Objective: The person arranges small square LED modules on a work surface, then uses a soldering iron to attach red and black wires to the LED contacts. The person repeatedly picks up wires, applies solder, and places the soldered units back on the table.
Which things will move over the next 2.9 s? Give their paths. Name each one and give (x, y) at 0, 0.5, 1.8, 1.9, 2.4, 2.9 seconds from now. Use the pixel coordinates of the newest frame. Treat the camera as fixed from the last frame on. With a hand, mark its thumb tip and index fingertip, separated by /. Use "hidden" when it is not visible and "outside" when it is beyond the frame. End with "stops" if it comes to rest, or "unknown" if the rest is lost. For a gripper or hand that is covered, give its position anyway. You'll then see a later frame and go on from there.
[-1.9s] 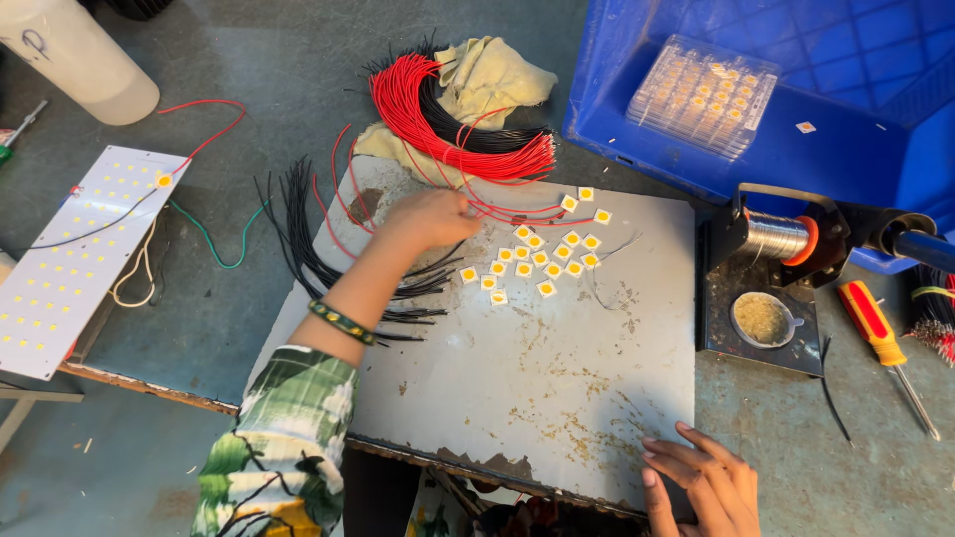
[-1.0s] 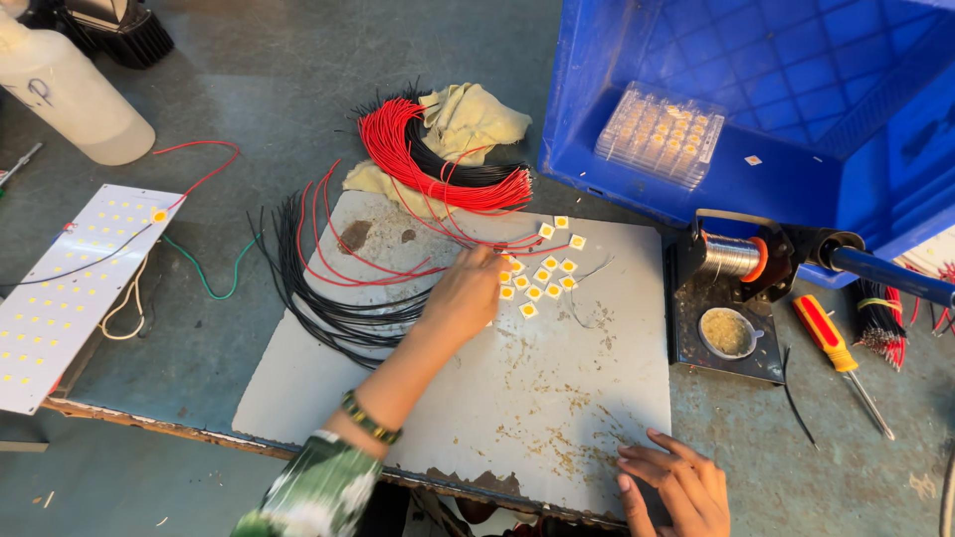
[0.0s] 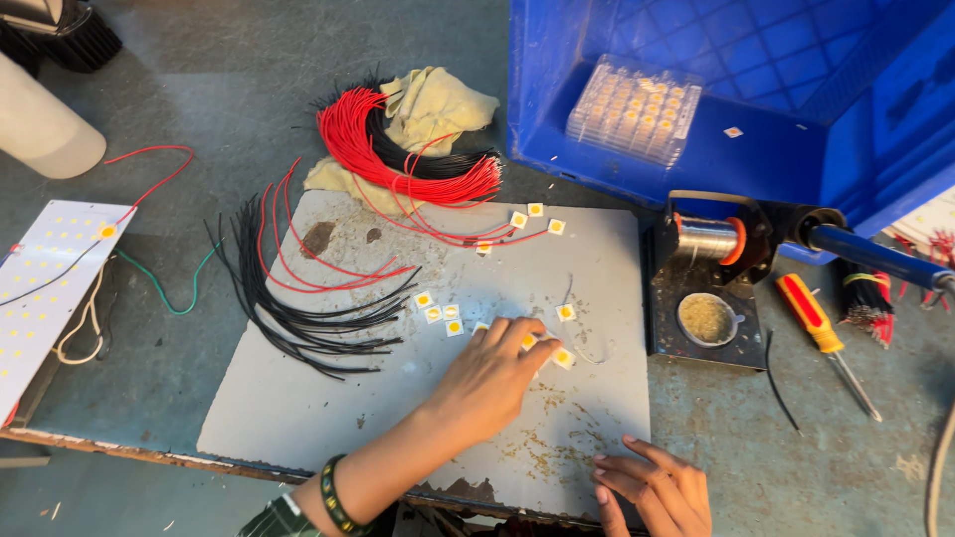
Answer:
cluster of square LED modules: (515, 340) (515, 385) (515, 385) (515, 385) (532, 388) (489, 390)
thin strand of solder wire: (569, 298) (569, 298) (600, 323) (602, 325) (595, 304) (595, 304)
left hand: (512, 376)/(549, 341) (460, 266)/(469, 242) (568, 336)/(582, 334) (585, 324)/(596, 322) (530, 374)/(568, 356) (438, 357)/(461, 328)

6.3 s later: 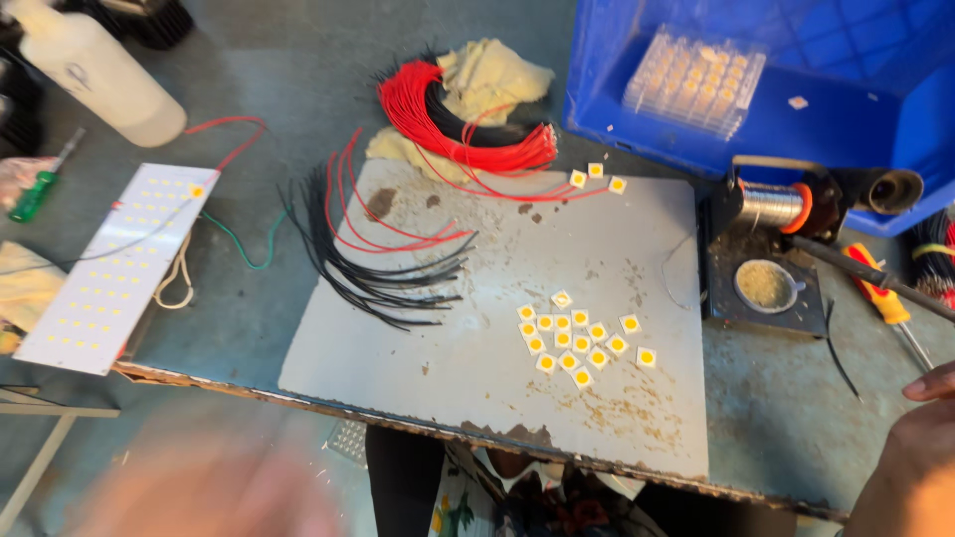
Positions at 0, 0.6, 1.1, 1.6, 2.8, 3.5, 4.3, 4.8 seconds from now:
blue-handled soldering iron: (903, 289) (788, 299) (743, 315) (699, 310) (707, 302) (697, 311) (639, 356) (635, 354)
single red wire: (357, 233) (354, 222) (396, 297) (393, 303) (416, 318) (407, 312) (400, 307) (400, 307)
left hand: (366, 408)/(364, 381) (449, 217)/(442, 213) (514, 360)/(512, 349) (515, 363)/(517, 348) (532, 399)/(555, 367) (526, 376)/(536, 350) (521, 366)/(534, 347) (519, 366)/(534, 348)
right hand: outside/(923, 360) (839, 319)/(832, 298) (794, 329)/(791, 308) (722, 320)/(732, 297) (747, 318)/(759, 293) (735, 331)/(744, 303) (630, 368)/(640, 345) (625, 368)/(635, 343)

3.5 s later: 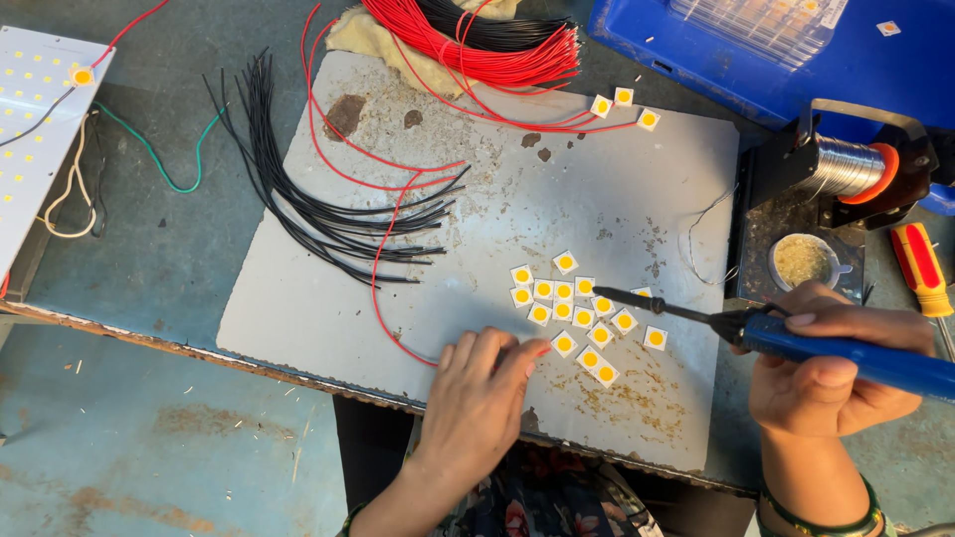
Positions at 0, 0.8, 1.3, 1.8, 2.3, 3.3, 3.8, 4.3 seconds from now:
blue-handled soldering iron: (773, 334) (690, 391) (684, 387) (679, 388) (676, 388) (660, 388) (682, 373) (668, 375)
single red wire: (375, 280) (365, 270) (365, 270) (362, 271) (360, 270) stops
left hand: (523, 372)/(539, 342) (516, 355)/(535, 334) (514, 354)/(534, 335) (515, 353)/(531, 336) (520, 350)/(528, 336) (523, 349)/(521, 339) stops
right hand: (830, 377)/(831, 324) (673, 404)/(683, 365) (666, 402)/(676, 361) (660, 401)/(673, 360) (657, 403)/(670, 362) (624, 381)/(654, 356) (680, 377)/(705, 346) (657, 379)/(685, 348)

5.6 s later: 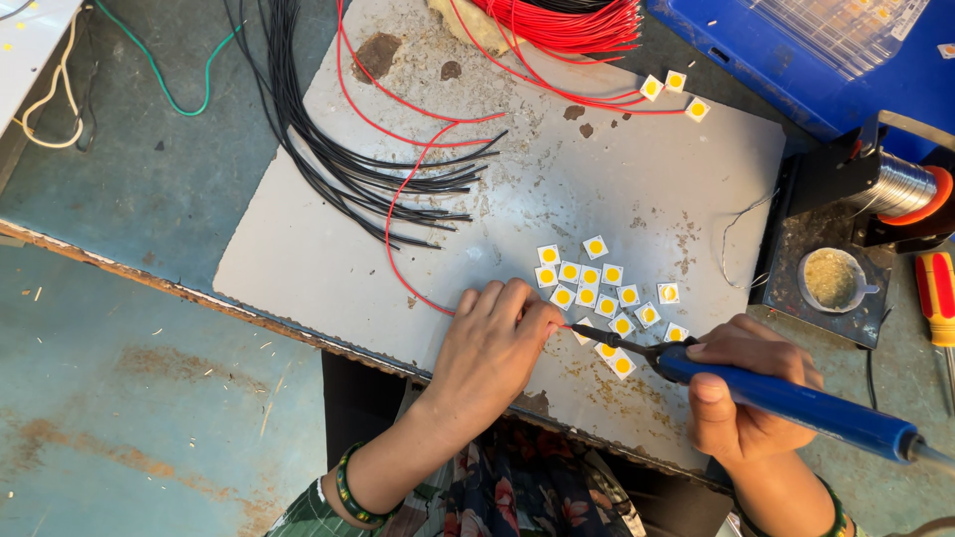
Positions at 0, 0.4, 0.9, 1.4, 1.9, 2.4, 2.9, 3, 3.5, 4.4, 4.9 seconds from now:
blue-handled soldering iron: (716, 379) (722, 378) (705, 376) (736, 379) (729, 375) (808, 378) (870, 457) (869, 485) (804, 506) outside outside
single red wire: (388, 228) (387, 229) (388, 230) (387, 231) (387, 231) (388, 222) (404, 267) stops
left hand: (552, 330)/(549, 323) (551, 330)/(549, 323) (549, 332)/(547, 324) (547, 332)/(546, 323) (546, 330)/(544, 326) (571, 339)/(578, 322) (598, 426)/(604, 396) (634, 481)/(644, 436) outside/(724, 497) outside outside
right hand: (702, 375)/(731, 351) (712, 376)/(742, 352) (680, 365)/(710, 343) (737, 381)/(760, 354) (726, 374)/(747, 351) (792, 397)/(808, 351) (779, 453)/(850, 480) (782, 479)/(834, 503) outside outside outside

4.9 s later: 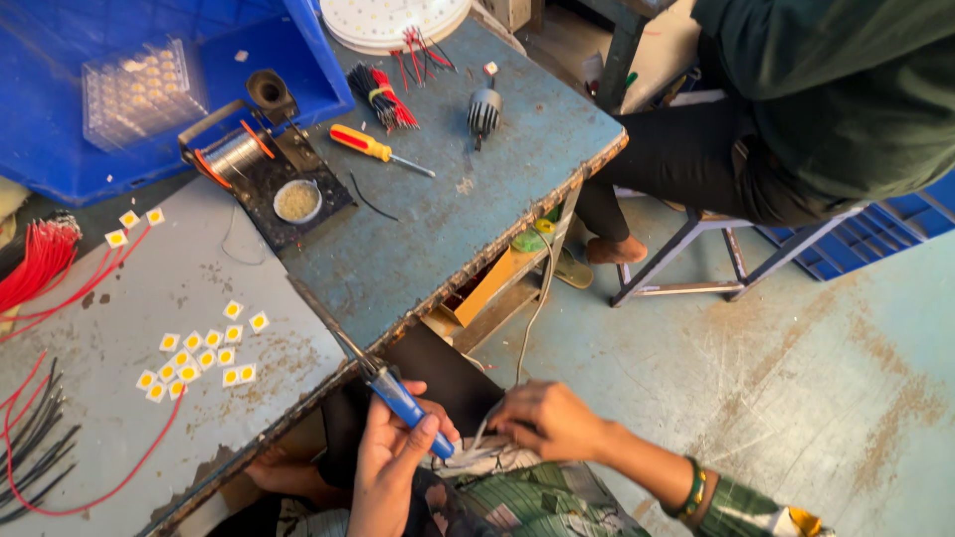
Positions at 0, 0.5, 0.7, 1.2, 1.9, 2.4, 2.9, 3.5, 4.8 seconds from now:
blue-handled soldering iron: (380, 382) (390, 399) (391, 408) (365, 428) (448, 439) (422, 458) (363, 434) (291, 422) (223, 363)
left hand: (430, 420)/(422, 388) (445, 444)/(433, 410) (445, 455)/(431, 418) (428, 475)/(412, 433) (469, 499)/(440, 464) (443, 501)/(416, 466) (382, 490)/(374, 464) (329, 457)/(319, 410) (247, 387)/(248, 359)
right hand: (504, 436)/(495, 432) (511, 482)/(505, 476) (509, 498)/(505, 493) (514, 508)/(508, 499) (465, 468)/(449, 448) (417, 477)/(405, 453) (347, 461)/(338, 436) (356, 428)/(348, 418) (294, 394)/(291, 361)

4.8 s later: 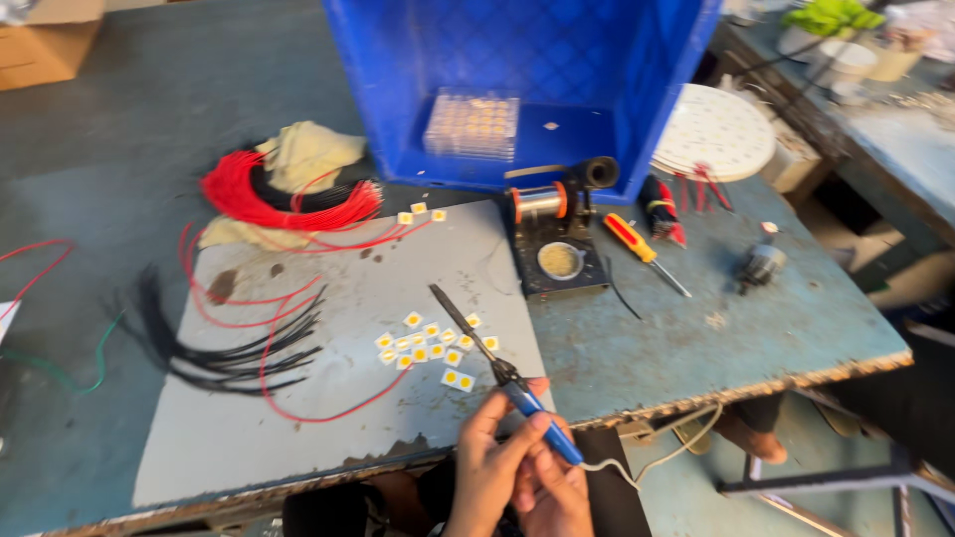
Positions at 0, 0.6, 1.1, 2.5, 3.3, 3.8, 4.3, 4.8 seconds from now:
blue-handled soldering iron: (509, 380) (507, 384) (532, 391) (634, 232) (554, 212) (608, 186) (589, 202) (559, 202)
single red wire: (267, 395) (267, 395) (267, 395) (254, 388) (258, 299) (326, 241) (324, 294) (349, 305)
square LED module: (404, 361) (404, 361) (404, 361) (404, 361) (382, 228) (458, 215) (387, 211) (410, 216)
left hand: (541, 419)/(538, 391) (505, 408)/(511, 387) (519, 416)/(516, 396) (368, 388)/(357, 379) (329, 266)/(317, 268) (414, 232)/(415, 226) (298, 234)/(290, 217) (350, 309)/(348, 301)
right hand: (556, 444)/(544, 406) (571, 413)/(558, 397) (586, 414)/(568, 396) (691, 268)/(654, 278) (590, 205)/(579, 208) (658, 187)/(629, 190) (633, 208)/(595, 235) (601, 198)/(576, 208)

